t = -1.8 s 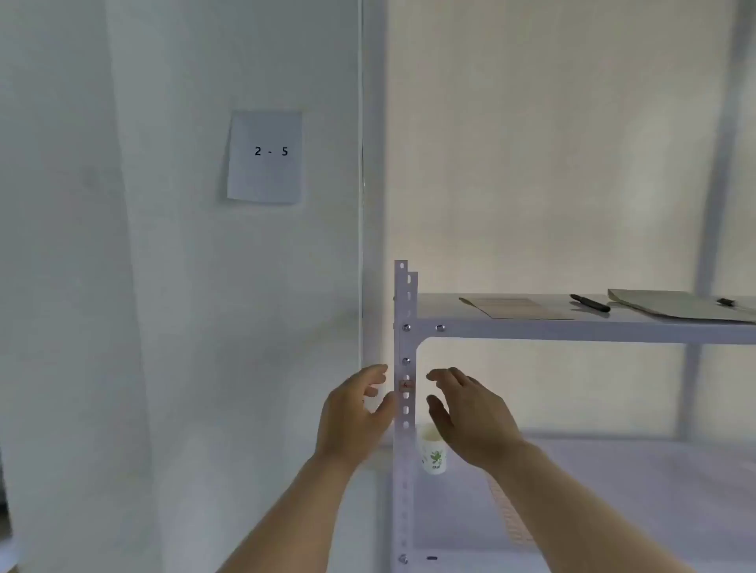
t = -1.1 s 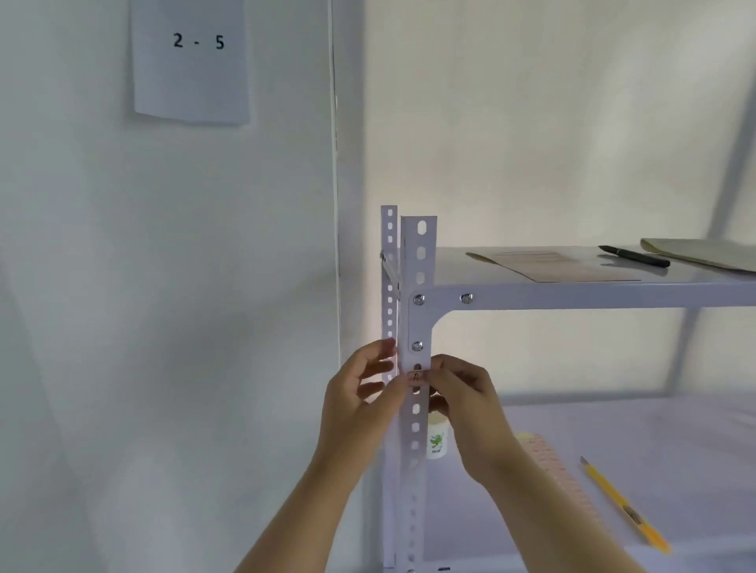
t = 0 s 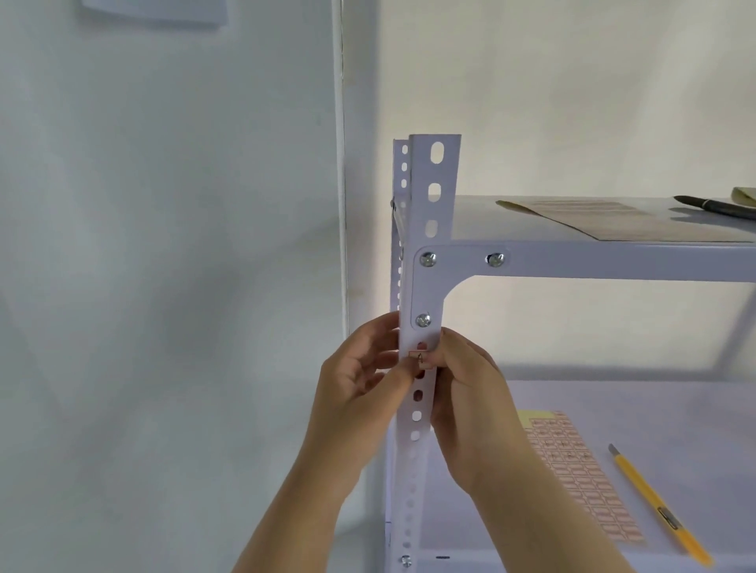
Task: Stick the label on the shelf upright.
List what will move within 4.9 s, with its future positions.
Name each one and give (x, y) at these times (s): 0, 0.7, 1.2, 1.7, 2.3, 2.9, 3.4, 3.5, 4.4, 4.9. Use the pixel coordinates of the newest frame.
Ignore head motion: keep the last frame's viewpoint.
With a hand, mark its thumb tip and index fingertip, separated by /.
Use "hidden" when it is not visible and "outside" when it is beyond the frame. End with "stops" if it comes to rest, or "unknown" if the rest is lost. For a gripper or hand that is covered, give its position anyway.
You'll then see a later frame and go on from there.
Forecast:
left hand: (413, 360)/(415, 319) (411, 364)/(412, 324) (408, 367)/(410, 326) (406, 367)/(411, 328) (415, 367)/(411, 328) (418, 363)/(409, 328) (413, 370)/(409, 329) (417, 369)/(410, 329) (412, 369)/(405, 331) (404, 367)/(400, 328)
right hand: (423, 358)/(397, 355) (423, 361)/(402, 364) (422, 357)/(394, 356) (419, 365)/(387, 350) (437, 356)/(435, 350) (443, 360)/(449, 370) (437, 355)/(438, 357) (435, 351)/(440, 359) (428, 361)/(434, 346) (434, 361)/(432, 367)

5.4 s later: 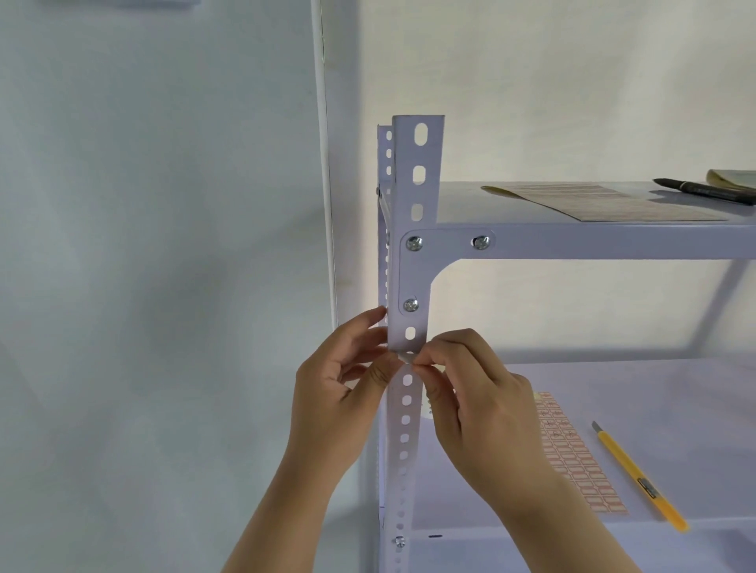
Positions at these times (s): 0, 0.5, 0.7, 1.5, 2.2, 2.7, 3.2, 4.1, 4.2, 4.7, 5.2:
small red-bordered label with dark mark: (406, 359) (421, 370) (433, 373) (452, 357) (438, 365) (448, 367) (453, 360) (451, 360) (449, 360) (463, 358) (534, 359)
left hand: (395, 351)/(389, 309) (407, 370)/(409, 352) (421, 372)/(424, 364) (439, 367)/(455, 343) (433, 383)/(444, 350) (439, 376)/(450, 355) (438, 361)/(443, 343) (435, 356)/(442, 348) (433, 357)/(440, 354) (450, 367)/(467, 360) (522, 364)/(553, 353)
right hand: (427, 358)/(424, 364) (433, 375)/(431, 374) (445, 375)/(443, 380) (461, 367)/(460, 359) (452, 373)/(441, 363) (461, 380)/(445, 362) (468, 365)/(454, 352) (468, 362)/(453, 357) (467, 362)/(452, 359) (468, 365)/(482, 354) (546, 367)/(544, 353)

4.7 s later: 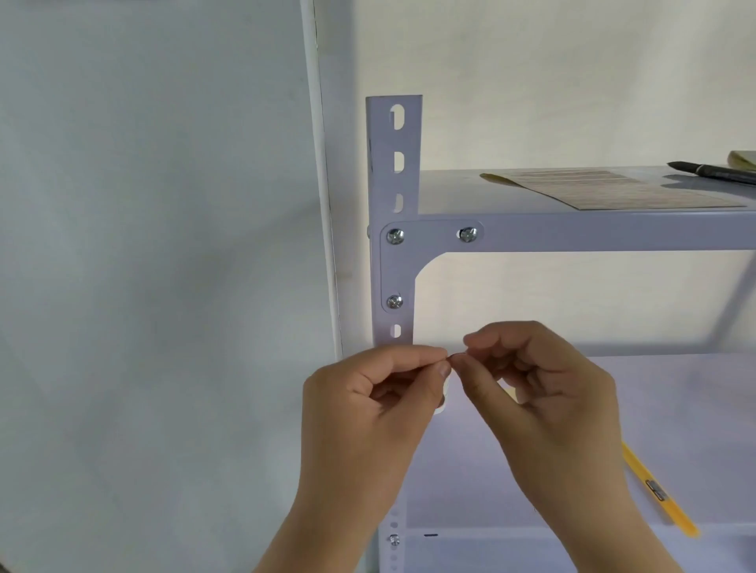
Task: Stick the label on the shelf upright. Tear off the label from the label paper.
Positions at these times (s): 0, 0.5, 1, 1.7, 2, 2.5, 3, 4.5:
small red-bordered label with dark mark: (449, 358) (527, 359) (607, 370) (540, 341) (506, 337) (444, 349) hidden hidden
label sheet with yellow backing: (606, 480) (606, 480) (606, 480) (606, 480) (606, 480) (606, 480) (606, 480) (593, 423)
left hand: (435, 367)/(451, 360) (512, 365)/(543, 354) (592, 380)/(621, 374) (525, 349)/(545, 346) (495, 338)/(503, 336) (441, 346)/(444, 346) (432, 353)/(434, 351) (528, 395)/(502, 372)
right hand: (454, 365)/(467, 355) (538, 368)/(535, 354) (622, 372)/(629, 372) (548, 346)/(546, 354) (530, 340)/(528, 342) (555, 360)/(560, 365) (558, 351)/(557, 354) (545, 390)/(544, 376)

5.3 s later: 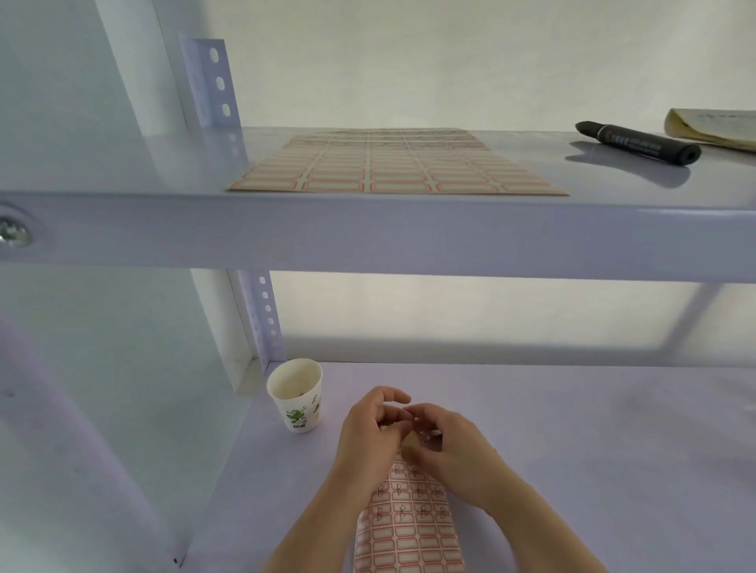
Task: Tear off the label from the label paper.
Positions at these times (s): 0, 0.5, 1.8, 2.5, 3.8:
label sheet with yellow backing: (408, 514) (421, 487) (433, 441) (441, 452) (403, 515)
small red-bordered label with handwriting: hidden (430, 397) (423, 346) (445, 338) (428, 365)
left hand: (407, 425)/(411, 404) (408, 399)/(407, 389) (413, 342)/(429, 349) (416, 361)/(422, 346) (414, 366)/(421, 368)
right hand: (407, 442)/(394, 417) (428, 405)/(427, 390) (424, 355)/(425, 346) (450, 337)/(449, 350) (438, 372)/(440, 384)

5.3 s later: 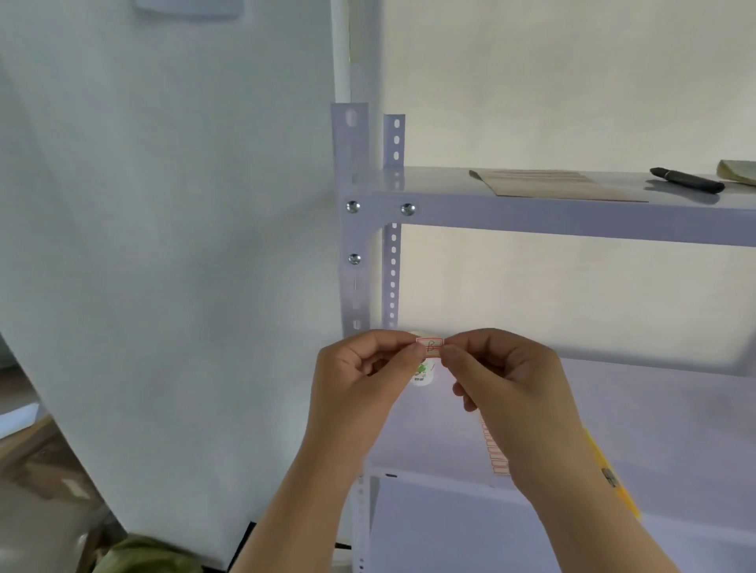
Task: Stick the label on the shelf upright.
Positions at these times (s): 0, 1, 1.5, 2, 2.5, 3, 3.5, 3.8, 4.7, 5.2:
small red-bordered label with handwriting: (430, 347) (351, 289) stops
left hand: (416, 348)/(425, 341) (347, 295)/(347, 286) (348, 296)/(344, 294) (351, 296)/(346, 294) (350, 298)/(344, 259) (346, 277)/(346, 266) (346, 301)/(348, 260) (345, 291)/(340, 256) (352, 294)/(341, 260) (347, 318)/(343, 269)
right hand: (449, 351)/(440, 361) (366, 294)/(359, 304) (365, 295)/(361, 302) (363, 294)/(362, 300) (363, 297)/(355, 292) (365, 284)/(355, 300) (358, 296)/(357, 299) (349, 281)/(356, 304) (369, 291)/(358, 306) (367, 317)/(352, 303)

